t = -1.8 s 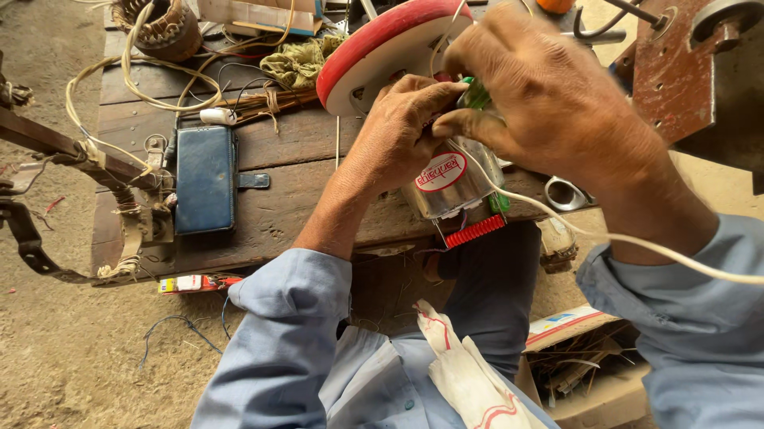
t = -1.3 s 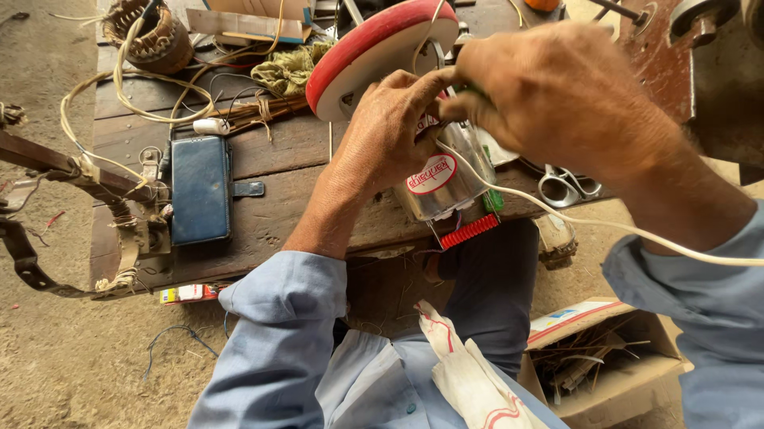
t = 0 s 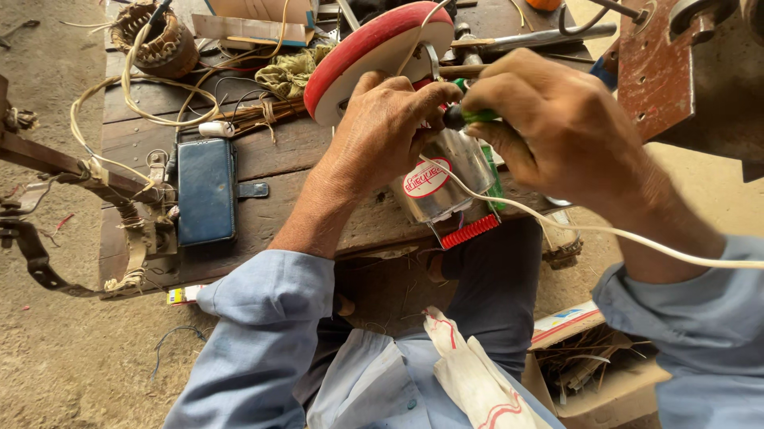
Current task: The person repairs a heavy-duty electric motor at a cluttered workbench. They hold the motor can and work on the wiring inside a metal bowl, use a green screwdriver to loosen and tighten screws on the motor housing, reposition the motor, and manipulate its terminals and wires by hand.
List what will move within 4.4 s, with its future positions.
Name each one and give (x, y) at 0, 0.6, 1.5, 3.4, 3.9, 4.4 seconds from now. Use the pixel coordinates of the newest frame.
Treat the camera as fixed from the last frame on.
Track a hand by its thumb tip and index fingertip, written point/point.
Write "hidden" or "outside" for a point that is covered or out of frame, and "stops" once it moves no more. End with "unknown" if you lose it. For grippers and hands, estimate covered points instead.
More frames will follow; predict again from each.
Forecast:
red motor with red-rimmed white disc: (384, 69) (402, 90) (408, 98) hidden hidden (391, 104)
steel motor cover with red handle: (442, 179) (443, 173) (442, 172) (454, 275) (458, 261) (444, 217)
green screwdriver with black collar: (475, 116) (512, 156) (493, 152) stops
left hand: (434, 132)/(458, 94) (332, 109)/(319, 85) (436, 51)/(432, 12) unknown
right hand: (474, 130)/(486, 105) (500, 152)/(519, 153) (440, 221)/(496, 149) (485, 227)/(461, 225) (473, 228)/(459, 218) (471, 226)/(484, 188)

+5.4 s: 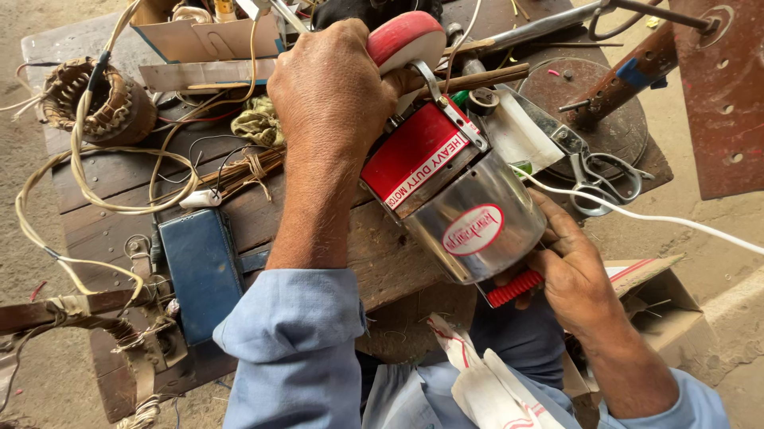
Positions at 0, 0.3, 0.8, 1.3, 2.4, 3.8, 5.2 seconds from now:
red motor with red-rimmed white disc: (408, 125) (408, 125) (408, 125) (407, 126) (417, 134) (407, 148) (421, 137)
steel motor cover with red handle: (475, 222) (470, 214) (465, 211) (469, 217) (463, 220) (460, 227) (472, 226)
left hand: (395, 72)/(369, 54) (396, 74)/(366, 59) (394, 77)/(363, 59) (407, 78)/(364, 60) (413, 80)/(377, 68) (389, 223)/(386, 215) (467, 183)/(452, 179)
right hand: (532, 249)/(528, 194) (529, 244)/(522, 186) (546, 238)/(537, 185) (545, 238)/(541, 186) (527, 242)/(527, 191) (516, 255)/(525, 198) (516, 263)/(529, 197)

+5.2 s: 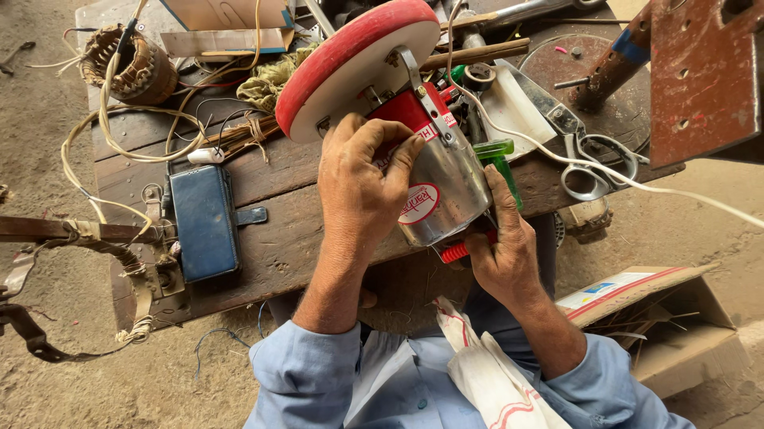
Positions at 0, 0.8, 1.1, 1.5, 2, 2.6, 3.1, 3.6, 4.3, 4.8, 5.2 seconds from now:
red motor with red-rimmed white disc: (384, 98) (384, 95) (386, 93) (382, 95) (386, 93) (386, 89) (386, 91) (383, 89) (382, 89) (378, 87) (374, 84)
green screwdriver with black collar: (492, 149) (492, 149) (492, 149) (492, 149) (493, 156) (541, 233) (507, 176) (465, 140) hidden hidden hidden
left hand: (420, 142)/(407, 139) (424, 150)/(416, 137) (421, 161)/(419, 141) (415, 163)/(422, 145) (419, 160)/(429, 138) (427, 160)/(438, 140) (429, 159)/(441, 135) (428, 159)/(437, 134) (428, 160)/(440, 134) (420, 162)/(429, 123) (419, 161)/(420, 108)
right hand: (481, 233)/(494, 166) (480, 232)/(492, 166) (480, 230)/(496, 165) (499, 218)/(496, 174) (491, 159)/(496, 138) (540, 251)/(569, 222) (506, 196)/(524, 151) (458, 152)/(465, 114) (451, 128)/(438, 103) (438, 149)/(413, 113) (427, 143)/(408, 107)

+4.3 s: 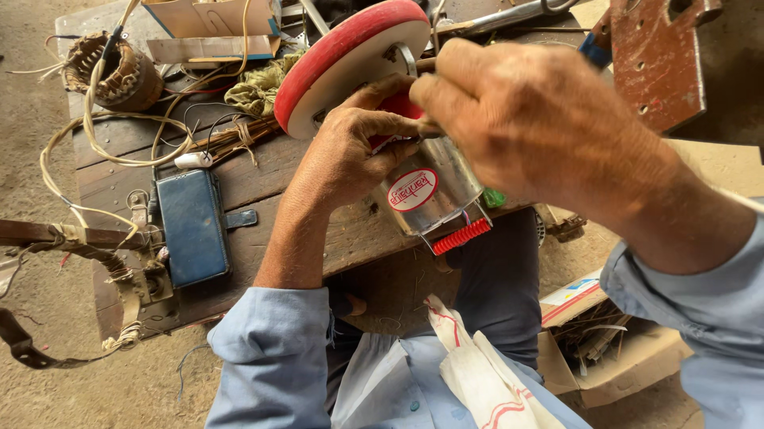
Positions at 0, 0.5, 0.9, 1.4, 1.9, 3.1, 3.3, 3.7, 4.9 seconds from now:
red motor with red-rimmed white disc: (372, 86) (369, 84) (366, 81) (363, 83) (363, 85) (346, 90) (341, 99) (309, 143) (304, 147)
steel motor cover with red handle: (430, 186) (429, 191) (429, 192) (426, 194) (427, 196) (401, 197) (401, 202) (372, 224) (372, 212)
green screwdriver with black collar: hidden hidden hidden hidden hidden hidden hidden (433, 188) (402, 291)
left hand: (418, 152)/(428, 127) (411, 155)/(418, 117) (410, 154)/(409, 103) (408, 153)/(410, 100) (410, 151)/(416, 101) (404, 157)/(405, 96) (400, 159)/(402, 90) (352, 201)/(337, 143) (269, 196)/(271, 181)
right hand: (442, 115)/(429, 91) (431, 134)/(406, 101) (420, 129)/(402, 95) (421, 138)/(391, 101) (434, 135)/(429, 111) (442, 132)/(443, 108) (435, 135)/(430, 105) (408, 205)/(428, 174) (416, 284)/(402, 268)

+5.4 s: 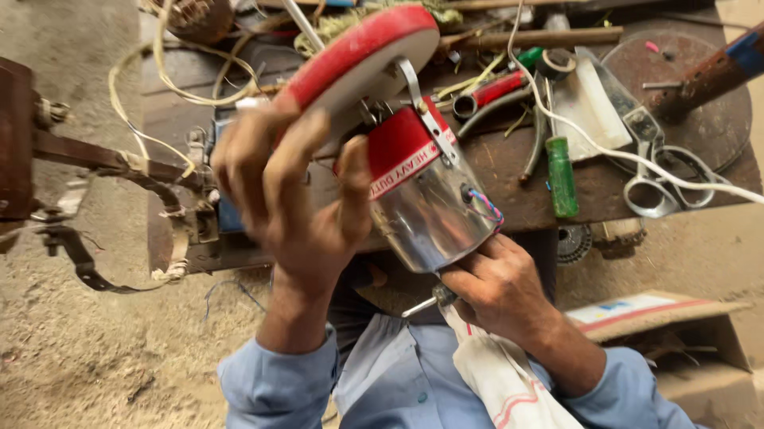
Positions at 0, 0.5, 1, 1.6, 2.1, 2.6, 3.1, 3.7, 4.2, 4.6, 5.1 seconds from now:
red motor with red-rimmed white disc: (376, 113) (390, 105) (393, 117) (385, 112) (378, 116) (380, 111) (387, 103) (382, 102) (386, 99) (391, 100) (394, 97)
steel motor cover with red handle: (436, 214) (432, 207) (443, 213) (454, 216) (452, 218) (452, 224) (455, 219) (446, 218) (450, 230) stops
green screwdriver with black collar: (446, 294) (452, 300) (603, 223) (510, 192) hidden hidden hidden hidden hidden (578, 209) (578, 209)
bright green screwdriver: (560, 176) (560, 176) (560, 176) (560, 176) (580, 143) (564, 113) (577, 142) stops
left hand: (350, 136)/(306, 117) (382, 59)/(351, 21) (388, 147)/(354, 85) (457, 206)/(432, 153) (444, 201)/(425, 159) (404, 179)/(405, 134) (409, 157)/(409, 110) (414, 161)/(410, 104) (429, 164)/(420, 98) (429, 150)/(432, 86) (434, 137)/(424, 74)
right hand: (457, 285)/(442, 266) (460, 288)/(446, 272) (567, 213)/(599, 196) (508, 202)/(524, 164) (552, 165)/(576, 142) (507, 137)/(518, 131) (469, 169)/(472, 154) (445, 177)/(444, 160) (437, 183)/(433, 159) (458, 182)/(449, 155) (442, 204)/(444, 173)

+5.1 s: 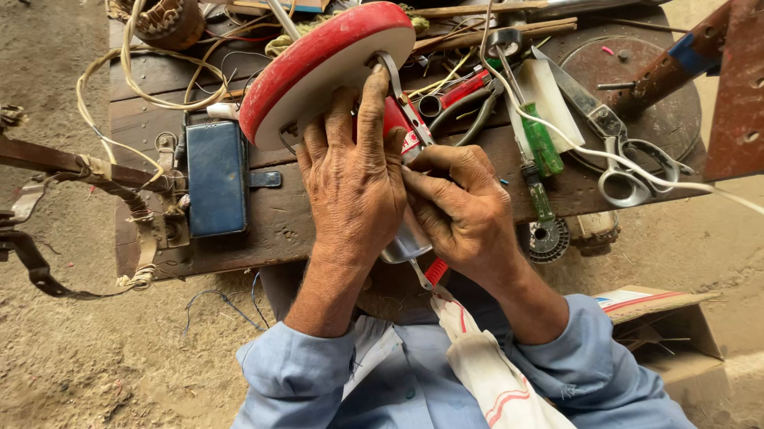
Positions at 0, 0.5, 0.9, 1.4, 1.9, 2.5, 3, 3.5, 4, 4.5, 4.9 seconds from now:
steel motor cover with red handle: (406, 226) (407, 224) (407, 219) (410, 222) (404, 225) (415, 214) (424, 216) (423, 218) stops
green screwdriver with black collar: (538, 198) (538, 198) (538, 198) (538, 198) (538, 198) (542, 193) (544, 190) (452, 159) (437, 161) (475, 126) (461, 122)
left hand: (395, 134)/(378, 73) (380, 110)/(363, 68) (373, 121)/(374, 94) (396, 148)/(388, 106) (381, 142)/(388, 105) (401, 153)/(396, 123) (439, 186)/(412, 135) (443, 187)/(425, 149) (443, 186)/(415, 153) (444, 184)/(409, 131) (446, 186)/(393, 92)
right hand: (404, 199)/(403, 168) (401, 177)/(409, 154) (413, 171)/(403, 154) (417, 168)/(407, 150) (399, 172)/(403, 149) (499, 203)/(517, 178) (540, 207)/(554, 192) (479, 184)/(458, 158) (476, 193)/(439, 166) (455, 184)/(416, 131) (446, 164)/(425, 118)

